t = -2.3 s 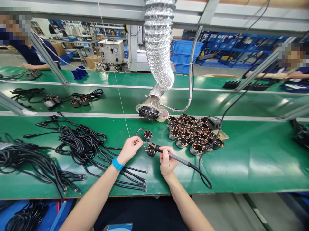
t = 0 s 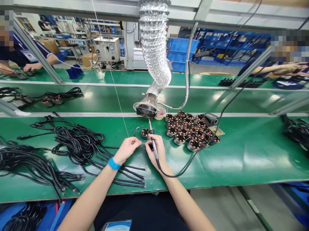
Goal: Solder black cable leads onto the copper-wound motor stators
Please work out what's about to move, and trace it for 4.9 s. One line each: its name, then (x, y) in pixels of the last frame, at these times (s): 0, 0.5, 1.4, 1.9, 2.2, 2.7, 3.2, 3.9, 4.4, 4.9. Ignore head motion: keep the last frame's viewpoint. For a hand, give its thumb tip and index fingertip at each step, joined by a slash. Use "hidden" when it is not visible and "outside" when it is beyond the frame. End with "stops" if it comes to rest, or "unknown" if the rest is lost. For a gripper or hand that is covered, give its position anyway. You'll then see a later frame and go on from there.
soldering iron: (154, 147) (154, 146) (170, 160) (171, 159) (171, 158) (156, 151) (150, 151) (151, 151) (154, 149) (155, 150)
right hand: (149, 144)/(148, 136) (149, 145)/(149, 136) (160, 152)/(155, 152) (163, 152)/(157, 151) (162, 151)/(157, 150) (151, 147)/(149, 141) (147, 146)/(144, 140) (147, 148)/(145, 141) (150, 147)/(149, 139) (150, 146)/(150, 139)

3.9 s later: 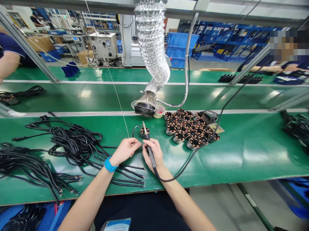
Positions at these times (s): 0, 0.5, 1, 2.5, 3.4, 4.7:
soldering iron: (150, 150) (153, 149) (154, 149) (170, 159) stops
right hand: (146, 148)/(143, 140) (148, 146)/(148, 139) (149, 146)/(149, 138) (161, 151)/(156, 151) (160, 153)/(154, 154) (162, 153)/(156, 154)

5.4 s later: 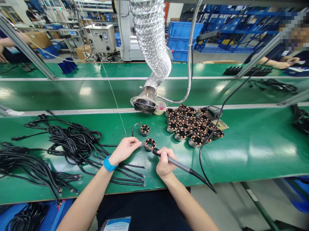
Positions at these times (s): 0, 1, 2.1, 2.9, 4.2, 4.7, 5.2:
soldering iron: (172, 160) (164, 152) (153, 145) (151, 147) (148, 151) (163, 149) (173, 127)
left hand: (143, 143)/(140, 148) (143, 142)/(140, 147) (144, 141)/(141, 145) (145, 139)/(144, 145) (142, 139)/(140, 145) (142, 142)/(147, 142) (149, 147)/(151, 139)
right hand: (163, 152)/(157, 153) (158, 144)/(155, 140) (148, 145)/(148, 134) (147, 146)/(145, 137) (146, 148)/(142, 140) (160, 142)/(159, 136) (169, 118)/(167, 113)

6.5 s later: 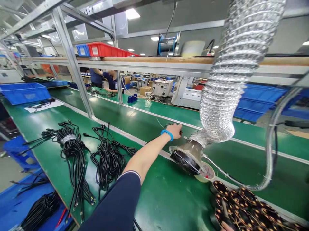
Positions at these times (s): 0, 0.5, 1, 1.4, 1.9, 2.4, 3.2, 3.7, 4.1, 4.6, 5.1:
copper-wound motor stator: (179, 132) (182, 143) stops
copper-wound motor stator: (177, 128) (179, 139) stops
copper-wound motor stator: hidden hidden (220, 191) (220, 191) (224, 199) (224, 196) (184, 218) (185, 220) (182, 221) stops
black power cable: hidden (133, 148) (134, 143) (104, 126) stops
left hand: (180, 137)/(179, 129) (160, 132)/(154, 134) (127, 140)/(130, 137) (183, 149)/(178, 151) (225, 199)/(217, 198) (230, 193)/(218, 191) (187, 230)/(180, 221) (173, 202)/(172, 205) (174, 208)/(171, 215) (175, 208)/(171, 215) (181, 217)/(175, 222)

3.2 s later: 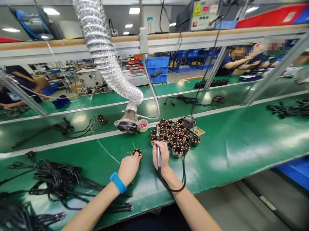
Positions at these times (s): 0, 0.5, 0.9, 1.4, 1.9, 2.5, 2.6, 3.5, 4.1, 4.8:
soldering iron: (158, 151) (142, 156) (142, 156) (142, 155) (143, 156) (143, 155) (142, 155) (141, 156) (145, 156) (147, 153)
black power cable: hidden hidden hidden (53, 172) (53, 172) (53, 172) (53, 172) (63, 175) (87, 149) (81, 150)
left hand: (140, 157)/(138, 157) (128, 151)/(129, 154) (129, 153)/(130, 158) (128, 152)/(130, 159) (132, 153)/(131, 159) (130, 151)/(131, 156) (131, 149)/(134, 153) (56, 172)/(64, 170) (83, 149)/(88, 144) (132, 156)/(133, 159)
right hand: (155, 146)/(154, 141) (135, 157)/(136, 146) (135, 158)/(135, 149) (135, 158)/(136, 149) (135, 159)/(136, 149) (134, 159)/(136, 149) (134, 159)/(135, 149) (134, 158)/(135, 149) (136, 154)/(138, 147) (140, 153)/(141, 145)

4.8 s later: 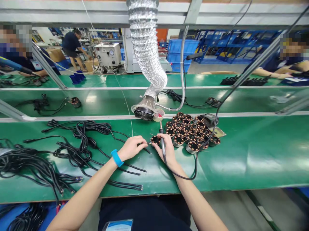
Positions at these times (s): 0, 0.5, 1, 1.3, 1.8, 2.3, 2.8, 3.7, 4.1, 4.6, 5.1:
soldering iron: (163, 144) (157, 144) (154, 143) (148, 144) (154, 146) (169, 148) (167, 148) (167, 147) (169, 147) (167, 147) (150, 146)
thin solder wire: (130, 119) (130, 119) (130, 119) (130, 119) (121, 120) stops
copper-wound motor stator: (156, 141) (148, 145) (148, 144) (144, 143) (149, 146) (149, 146) stops
left hand: (148, 144)/(148, 147) (144, 142)/(145, 141) (143, 138)/(143, 141) (143, 142)/(144, 144) (145, 140)/(143, 143) (141, 140)/(141, 142) (142, 138)/(141, 141) (142, 138)/(141, 141) (141, 138)/(141, 141) (141, 138)/(141, 141) (143, 141)/(142, 145)
right hand: (155, 143)/(158, 135) (148, 143)/(151, 135) (146, 140)/(149, 135) (144, 139)/(142, 134) (148, 142)/(148, 136) (161, 142)/(157, 143) (158, 143)/(154, 144) (160, 141)/(156, 143) (161, 140)/(157, 142) (160, 141)/(156, 141) (146, 143)/(143, 135)

